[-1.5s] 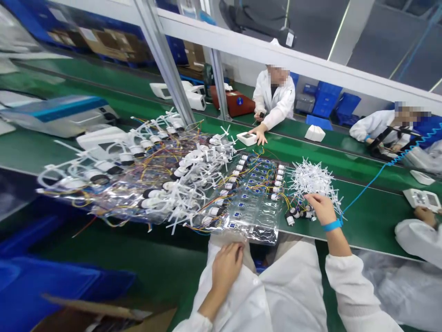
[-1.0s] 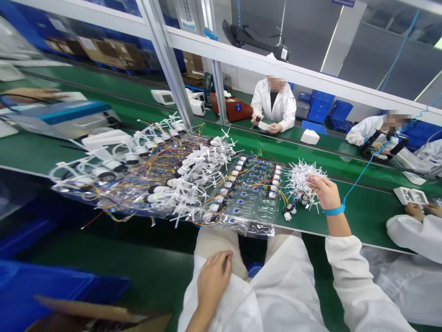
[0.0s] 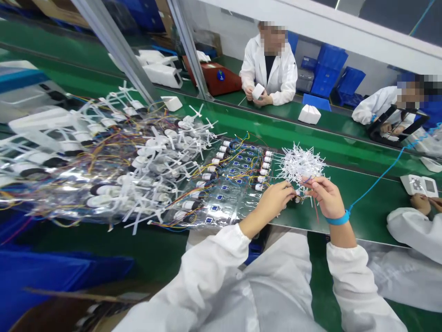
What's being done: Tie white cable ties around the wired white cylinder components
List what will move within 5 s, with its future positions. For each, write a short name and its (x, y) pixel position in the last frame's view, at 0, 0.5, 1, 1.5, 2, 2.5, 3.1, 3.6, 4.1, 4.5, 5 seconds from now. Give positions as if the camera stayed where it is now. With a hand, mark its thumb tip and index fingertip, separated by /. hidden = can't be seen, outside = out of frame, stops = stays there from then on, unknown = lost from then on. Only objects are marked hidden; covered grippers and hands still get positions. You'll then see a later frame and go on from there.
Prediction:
wired white cylinder component with black end: (298, 198) (298, 193) (303, 199) (313, 200) (326, 198) (303, 240) (280, 282) (280, 282) (285, 290) (286, 295) (279, 272)
white cross-shaped cable tie: hidden hidden hidden hidden hidden hidden (327, 197) (326, 196) (332, 196) (337, 202) (361, 240)
left hand: (293, 196)/(296, 196) (297, 186)/(298, 187) (299, 195)/(303, 192) (287, 189)/(296, 194) (311, 205)/(314, 182) (314, 248)/(318, 251) (288, 278)/(285, 269) (290, 278)/(287, 273) (294, 282)/(292, 280) (295, 292)/(294, 288) (281, 266)/(281, 263)
right hand: (313, 183)/(312, 184) (320, 180)/(316, 181) (321, 179)/(317, 181) (342, 177)/(336, 171) (334, 192)/(329, 191) (291, 227)/(283, 228) (330, 205)/(329, 200) (330, 205)/(325, 200) (339, 208)/(335, 201) (346, 210)/(346, 209) (372, 245)/(382, 246)

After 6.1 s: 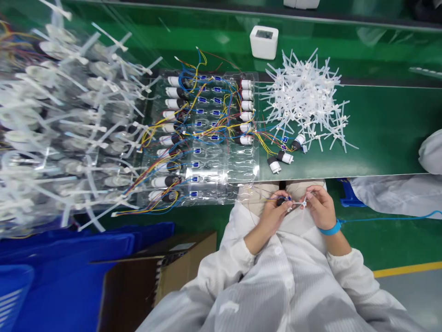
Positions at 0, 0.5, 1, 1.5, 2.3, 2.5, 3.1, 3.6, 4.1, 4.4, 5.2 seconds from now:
white cross-shaped cable tie: (304, 203) (297, 203) (303, 198) (297, 196) (300, 200) (302, 199) (300, 198) (300, 202) stops
left hand: (293, 203)/(285, 198) (288, 200)/(281, 195) (286, 198)/(281, 194) (284, 194)/(283, 193) (280, 190)/(282, 192) (279, 190)/(281, 192) (280, 190)/(282, 194) (281, 190)/(280, 196) (281, 190)/(280, 196) (280, 190)/(280, 197) (276, 191)/(278, 196)
right hand: (307, 194)/(308, 190) (293, 209)/(292, 199) (295, 199)/(294, 199) (297, 200)/(295, 200) (290, 203)/(292, 204) (291, 203)/(293, 204) (289, 203)/(289, 202) (289, 207)/(289, 208) stops

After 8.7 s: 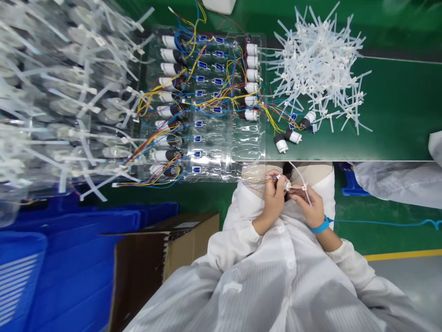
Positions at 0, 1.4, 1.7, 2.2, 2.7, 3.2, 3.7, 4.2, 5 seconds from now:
wired white cylinder component with black end: (285, 184) (306, 201) (305, 205) (302, 205) (299, 203) (298, 189) (317, 160) (323, 140) (319, 144)
white cross-shaped cable tie: (304, 187) (330, 214) (332, 216) (329, 214) (311, 192) (321, 182) (343, 157) (340, 141) (338, 147)
left hand: (283, 174)/(282, 178) (310, 215)/(311, 196) (310, 217)/(311, 201) (308, 214)/(307, 201) (295, 208)/(299, 199) (294, 207)/(293, 229) (323, 227)/(323, 214) (330, 140)/(324, 121) (323, 123)/(329, 118)
right hand: (292, 197)/(291, 188) (314, 207)/(324, 209) (313, 210)/(325, 209) (311, 207)/(314, 208) (310, 190)/(309, 192) (315, 182)/(316, 186) (343, 150)/(340, 155) (343, 129)/(337, 132) (337, 131)/(335, 123)

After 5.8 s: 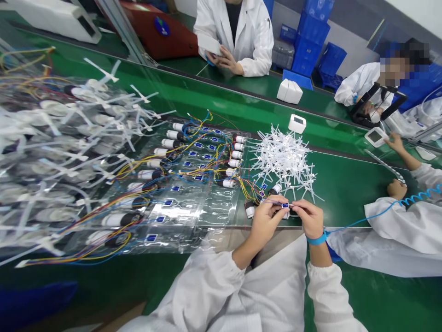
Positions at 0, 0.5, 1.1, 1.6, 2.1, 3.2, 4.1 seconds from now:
left hand: (288, 208)/(287, 205) (289, 210)/(290, 208) (289, 211)/(291, 210) stops

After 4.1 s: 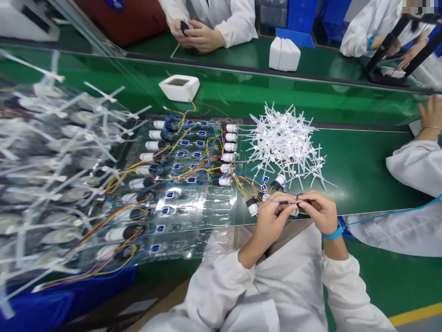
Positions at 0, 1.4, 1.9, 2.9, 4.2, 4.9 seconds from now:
wired white cylinder component with black end: (293, 211) (294, 212) (294, 213) (287, 209) hidden (218, 253)
left hand: (297, 206)/(296, 205) (296, 207)/(296, 209) (298, 206)/(296, 207) (303, 211)/(297, 188) outside (201, 263)/(200, 256)

